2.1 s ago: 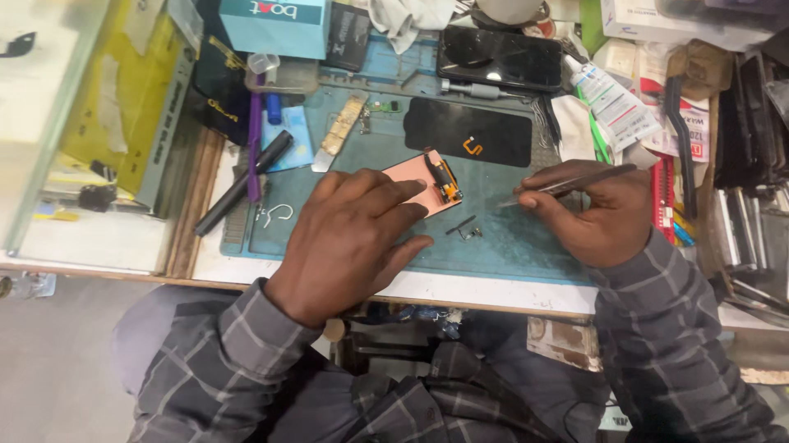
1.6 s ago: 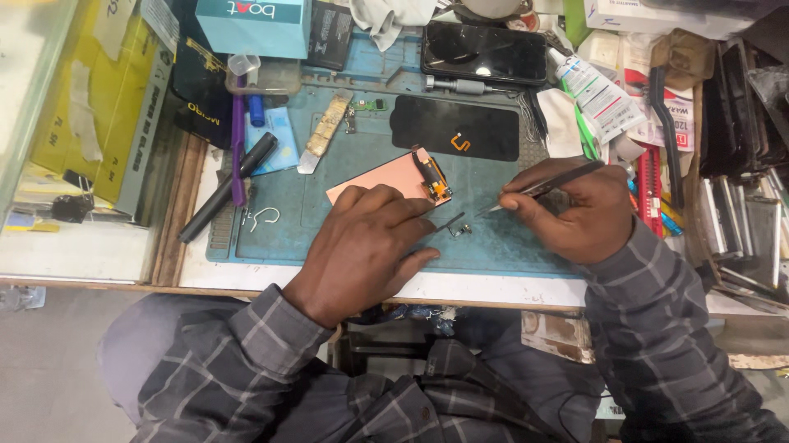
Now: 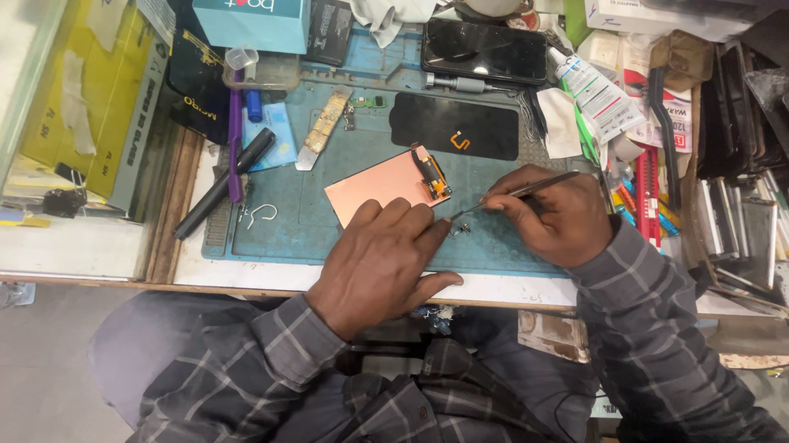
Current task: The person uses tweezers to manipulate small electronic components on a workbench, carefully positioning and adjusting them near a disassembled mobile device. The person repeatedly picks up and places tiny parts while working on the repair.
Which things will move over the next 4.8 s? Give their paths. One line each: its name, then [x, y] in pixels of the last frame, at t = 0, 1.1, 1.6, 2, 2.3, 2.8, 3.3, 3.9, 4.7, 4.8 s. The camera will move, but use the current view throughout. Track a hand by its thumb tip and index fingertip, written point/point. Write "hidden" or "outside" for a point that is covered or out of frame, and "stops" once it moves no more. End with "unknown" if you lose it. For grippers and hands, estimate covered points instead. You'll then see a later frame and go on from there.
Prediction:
metal tweezers: [520, 192] [513, 195] [499, 197] [498, 200] [502, 197] [494, 206] [501, 197] [501, 195] [499, 194] [504, 185]
left hand: [454, 287]/[443, 223] [449, 288]/[438, 233] [446, 289]/[435, 233] [439, 292]/[433, 237] stops
right hand: [493, 201]/[494, 197] [484, 205]/[486, 202] [477, 206]/[478, 202] [476, 209]/[474, 209] [477, 205]/[476, 207] [469, 218]/[469, 215] [478, 205]/[479, 204] [480, 204]/[481, 201] [483, 200]/[482, 201] [485, 189]/[485, 193]

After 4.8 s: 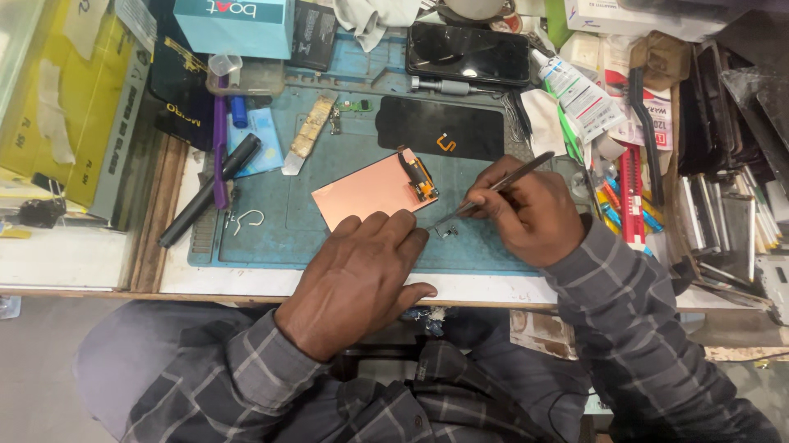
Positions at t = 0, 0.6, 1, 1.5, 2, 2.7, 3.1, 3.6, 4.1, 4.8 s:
metal tweezers: [493, 188] [493, 187] [488, 196] [488, 199] [490, 202] [481, 204] [482, 200] stops
right hand: [474, 192]/[474, 197] [475, 190]/[473, 195] [468, 203]/[470, 203] [465, 206]/[466, 205] [460, 213]/[458, 209] [456, 217]/[455, 215] [456, 214]/[456, 213] [456, 214]/[457, 211] [454, 213]/[453, 213] [464, 206]/[463, 205]

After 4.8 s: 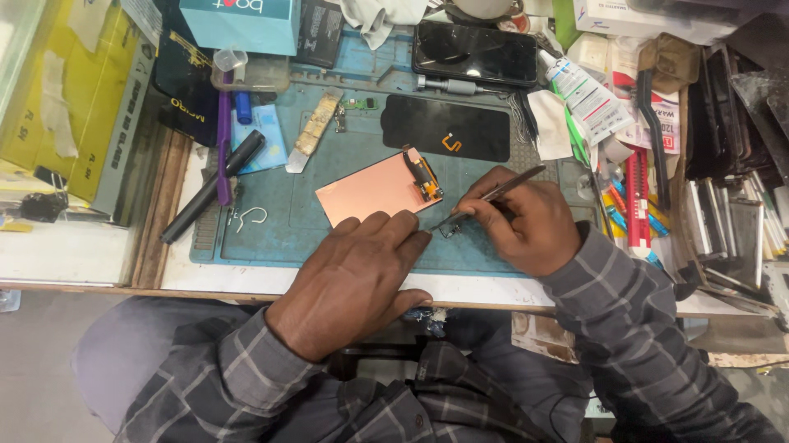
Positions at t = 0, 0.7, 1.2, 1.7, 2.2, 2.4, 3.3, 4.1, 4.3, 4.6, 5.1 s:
right hand: [467, 205]/[466, 205] [477, 188]/[477, 197] [473, 194]/[473, 199] [471, 194]/[472, 198] [466, 202]/[465, 203] [467, 197]/[467, 201] [466, 216]/[463, 216] [456, 219]/[455, 218] [454, 220]/[451, 219] [455, 211]/[456, 212] [459, 211]/[460, 210]

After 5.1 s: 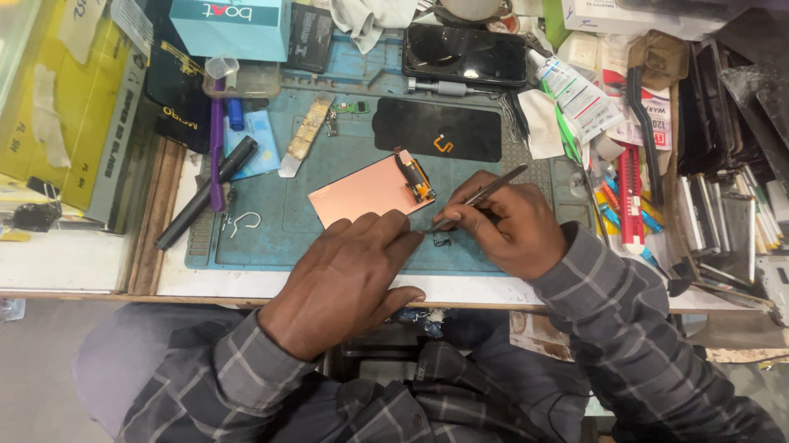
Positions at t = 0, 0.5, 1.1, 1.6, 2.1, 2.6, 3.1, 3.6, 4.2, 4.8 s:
metal tweezers: [477, 197] [482, 194] [486, 191] [483, 195] [497, 181] [492, 187] [488, 195] [483, 196] [479, 191] [474, 197]
left hand: [417, 302]/[416, 239] [416, 302]/[415, 238] [417, 303]/[414, 237] [418, 303]/[417, 236] [422, 306]/[415, 237] [442, 321]/[408, 247] [440, 317]/[411, 244] [434, 315]/[409, 250] [431, 322]/[406, 246] [429, 323]/[410, 240]
right hand: [450, 211]/[451, 211] [457, 205]/[458, 208] [460, 203]/[463, 205] [457, 210]/[458, 211] [472, 193]/[475, 200] [465, 200]/[470, 205] [464, 210]/[466, 211] [460, 209]/[461, 211] [454, 206]/[454, 207] [448, 209]/[449, 212]

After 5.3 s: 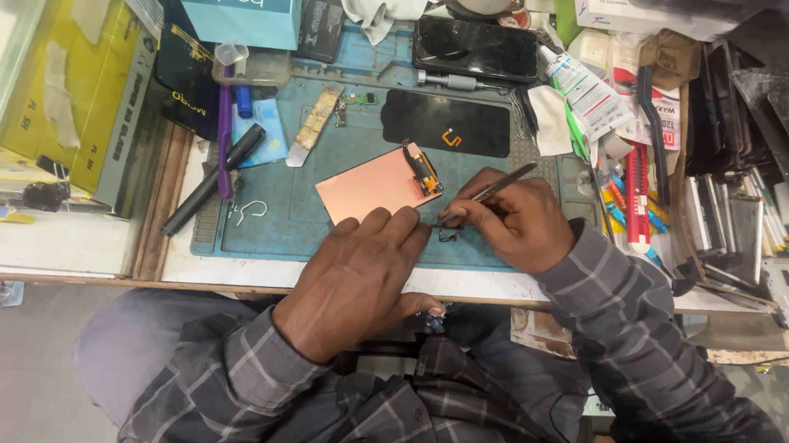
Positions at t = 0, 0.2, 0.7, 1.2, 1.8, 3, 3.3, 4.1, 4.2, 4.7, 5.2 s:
metal tweezers: [485, 194] [485, 193] [495, 197] [472, 241] [469, 242] [496, 227] [497, 216] [467, 232] [457, 237] [449, 232] [450, 227]
left hand: [437, 318]/[420, 233] [436, 304]/[418, 234] [367, 223]/[364, 220] [363, 228]/[361, 209] [364, 224]/[360, 212] [410, 256]/[403, 244] [406, 245]/[395, 239] outside/[20, 122] outside/[17, 122] outside outside
right hand: [458, 207]/[459, 209] [459, 208]/[459, 211] [465, 209]/[460, 206] [446, 259]/[442, 242] [446, 260]/[439, 244] [463, 240]/[458, 227] [478, 226]/[473, 213] [436, 247]/[430, 223] [433, 248]/[427, 228] [425, 246]/[419, 225] [422, 241]/[417, 220]

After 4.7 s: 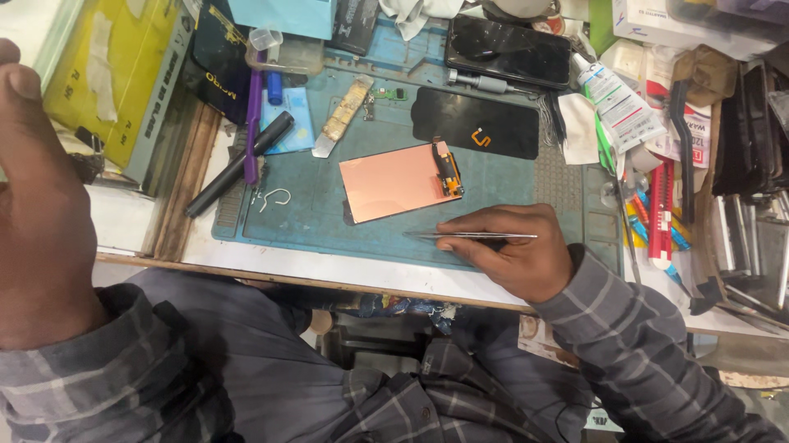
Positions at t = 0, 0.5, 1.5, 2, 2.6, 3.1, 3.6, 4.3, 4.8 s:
metal tweezers: [475, 235] [476, 231] [482, 218] [519, 201] [523, 195] [512, 197] [496, 189] [496, 197] [496, 199]
left hand: [31, 126]/[37, 88] [56, 131]/[68, 102] [140, 158]/[109, 114] [429, 234]/[430, 206] [327, 177]/[323, 179] [184, 108]/[178, 111] [331, 170]/[330, 165] [327, 176]/[317, 173] [323, 178]/[318, 186]
right hand: [450, 248]/[446, 227] [448, 242]/[444, 221] [464, 224]/[452, 211] [509, 204]/[492, 198] [521, 198]/[498, 191] [502, 203]/[490, 189] [511, 201]/[481, 170] [506, 205]/[478, 182] [507, 205]/[480, 184]

